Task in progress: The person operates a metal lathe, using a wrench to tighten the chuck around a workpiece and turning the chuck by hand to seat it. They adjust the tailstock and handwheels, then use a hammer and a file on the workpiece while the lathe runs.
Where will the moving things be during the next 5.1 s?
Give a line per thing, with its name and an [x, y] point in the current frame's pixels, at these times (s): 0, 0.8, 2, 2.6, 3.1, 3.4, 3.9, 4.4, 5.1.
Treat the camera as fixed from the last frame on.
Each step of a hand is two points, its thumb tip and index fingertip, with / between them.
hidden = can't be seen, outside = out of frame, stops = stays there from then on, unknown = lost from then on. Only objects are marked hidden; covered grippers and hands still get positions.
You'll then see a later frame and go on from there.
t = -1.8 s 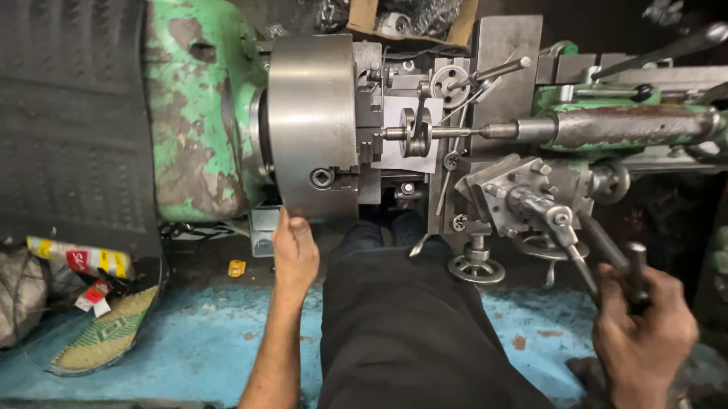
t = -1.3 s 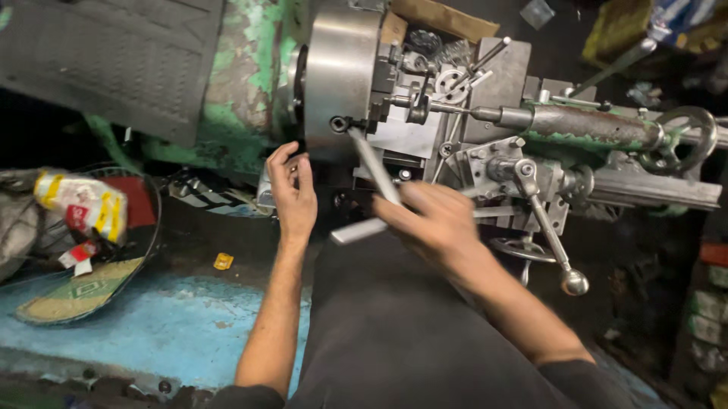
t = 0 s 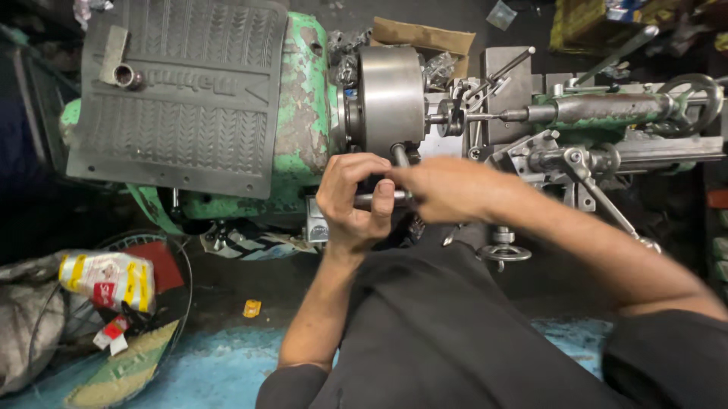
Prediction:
steel T-handle chuck key: [402, 176] [418, 214] [421, 225] [425, 262] [658, 219] [645, 223] [655, 228] [642, 229] [653, 231]
left hand: [383, 179]/[376, 169] [379, 232]/[374, 235] [367, 229]/[368, 236] [323, 204]/[324, 201] [327, 218]/[308, 214] [295, 228]/[290, 224] [300, 232]/[291, 224] [335, 245]/[299, 226] [374, 78]/[376, 63]
right hand: [417, 207]/[395, 183] [512, 275]/[455, 250] [501, 284]/[457, 265] [465, 271]/[434, 249] [644, 243]/[656, 254] [640, 249]/[651, 258] [649, 258]/[653, 264] [645, 248]/[649, 252] [657, 260]/[653, 254]

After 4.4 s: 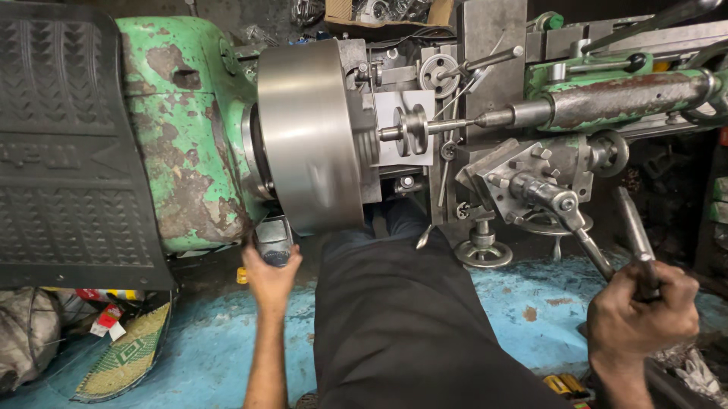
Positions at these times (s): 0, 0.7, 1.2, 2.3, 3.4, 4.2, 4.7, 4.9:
steel T-handle chuck key: [642, 248] [654, 251] [681, 209] [649, 256] [649, 253] [643, 249] stops
left hand: [298, 250]/[254, 234] [280, 110]/[284, 75] [262, 103]/[267, 62] [266, 106]/[255, 67] [271, 202]/[259, 162] [314, 222]/[296, 206] [282, 203]/[242, 178] [294, 224]/[278, 190]
right hand: [641, 270]/[645, 278] [652, 286]/[648, 281] [671, 245]/[674, 238] [646, 288]/[644, 282] [650, 286]/[645, 282] [644, 280]/[651, 275] [642, 302]/[644, 287] [646, 298]/[648, 288]

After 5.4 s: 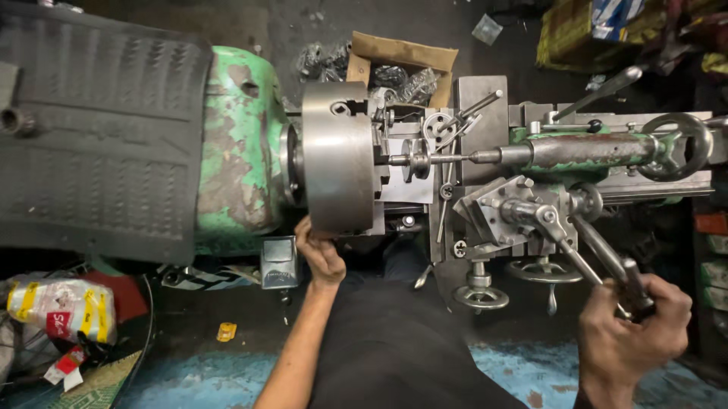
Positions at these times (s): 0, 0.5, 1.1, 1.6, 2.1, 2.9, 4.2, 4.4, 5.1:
steel T-handle chuck key: [614, 264] [378, 242] [350, 268] [367, 284] [375, 311] [383, 305] [411, 192] [374, 122] [360, 161]
round steel lathe chuck: [339, 157] [342, 156] [349, 155] [349, 155] [349, 155] [349, 155] [341, 147] [340, 153] [334, 193]
left hand: [325, 237]/[312, 218] [326, 229]/[316, 211] [275, 313]/[282, 286] [278, 390]/[304, 356] [312, 295]/[312, 334] [306, 357]/[316, 364] [333, 180]/[323, 170] [336, 201]/[322, 188] [344, 136]/[355, 75]
right hand: [614, 287]/[630, 290] [402, 263]/[384, 256] [372, 290]/[345, 263] [460, 326]/[406, 293] [468, 364]/[414, 337] [479, 356]/[434, 329] [412, 204]/[426, 182] [371, 143]/[389, 118] [353, 193]/[367, 110]

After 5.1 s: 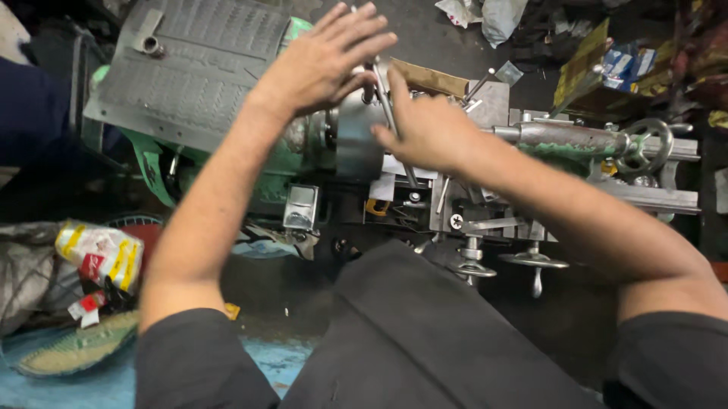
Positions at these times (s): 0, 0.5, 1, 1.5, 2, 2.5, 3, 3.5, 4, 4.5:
steel T-handle chuck key: [384, 100] [382, 85] [410, 82] [420, 86] [418, 86] [420, 86] [417, 87] [417, 104] [373, 260] [385, 164]
round steel lathe chuck: [359, 134] [359, 134] [359, 134] [359, 134] [359, 134] [359, 134] [359, 134] [359, 134] [359, 134] [372, 118]
left hand: [375, 79]/[390, 32] [380, 72]/[377, 44] [405, 77]/[398, 54] [417, 82]/[413, 60] [417, 84]/[412, 66] [418, 84]/[413, 67] [416, 87]/[409, 67] [407, 98]/[410, 77] [365, 246]/[376, 238] [352, 169]/[350, 156]
right hand: [375, 124]/[394, 63] [387, 155]/[397, 88] [438, 175]/[465, 161] [389, 113]/[428, 119] [395, 117]/[437, 109] [287, 150]/[339, 94] [402, 115]/[413, 102] [425, 128]/[440, 135] [377, 263]/[372, 236] [401, 197]/[386, 175]

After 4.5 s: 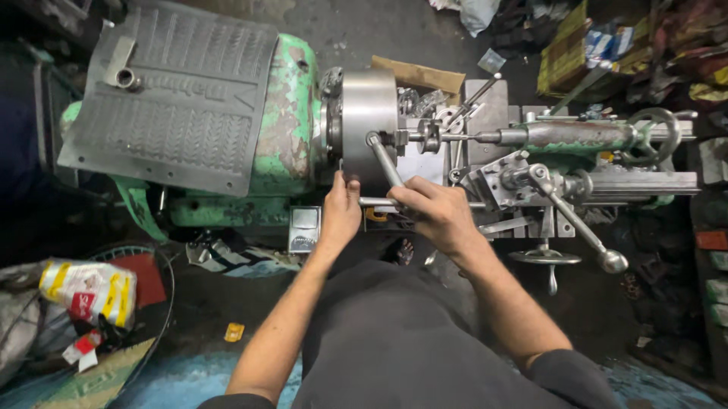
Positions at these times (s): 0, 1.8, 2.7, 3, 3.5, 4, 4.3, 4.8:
steel T-handle chuck key: [394, 182] [377, 237] [375, 241] [373, 241] [372, 244] [406, 304] [661, 255] [630, 244]
left hand: [353, 184]/[349, 171] [311, 260]/[339, 257] [311, 256]/[338, 259] [311, 249]/[329, 258] [308, 241]/[323, 256] [314, 239]/[302, 230] [326, 238]/[288, 226] [310, 244]/[279, 233]
right hand: [413, 214]/[396, 194] [445, 222]/[441, 230] [529, 239]/[505, 238] [453, 224]/[450, 232] [415, 218]/[415, 229] [427, 313]/[426, 294] [621, 277]/[635, 287] [608, 250]/[624, 281]

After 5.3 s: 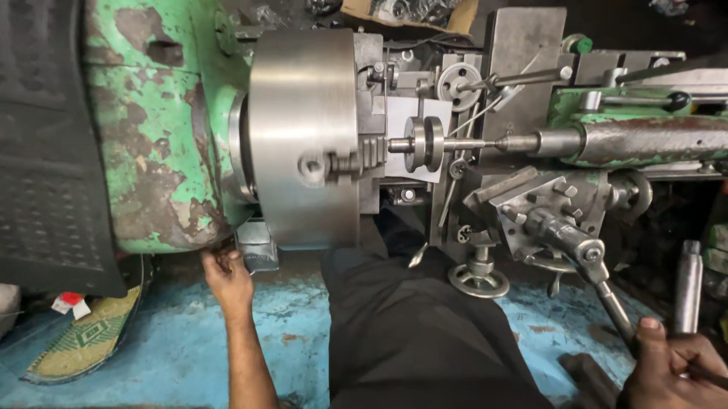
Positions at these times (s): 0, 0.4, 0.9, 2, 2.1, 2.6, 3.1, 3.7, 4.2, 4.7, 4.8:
steel T-handle chuck key: [686, 312] [686, 313] [685, 312] [681, 316] [680, 313] [676, 306] outside [354, 255] [313, 219] hidden hidden
left hand: [233, 248]/[220, 241] [239, 248]/[226, 244] [269, 255]/[233, 233] [283, 245]/[234, 230] [282, 245]/[233, 230] [282, 238]/[236, 226] [371, 356]/[392, 298] [341, 270]/[335, 267] [310, 220]/[303, 214] [296, 210]/[290, 194] [300, 209]/[289, 196]
right hand: [650, 317]/[651, 369] [651, 318]/[652, 365] [650, 318]/[653, 369] [628, 329]/[642, 352] [637, 325]/[642, 363] [632, 311]/[630, 341] outside [726, 324]/outside outside outside outside

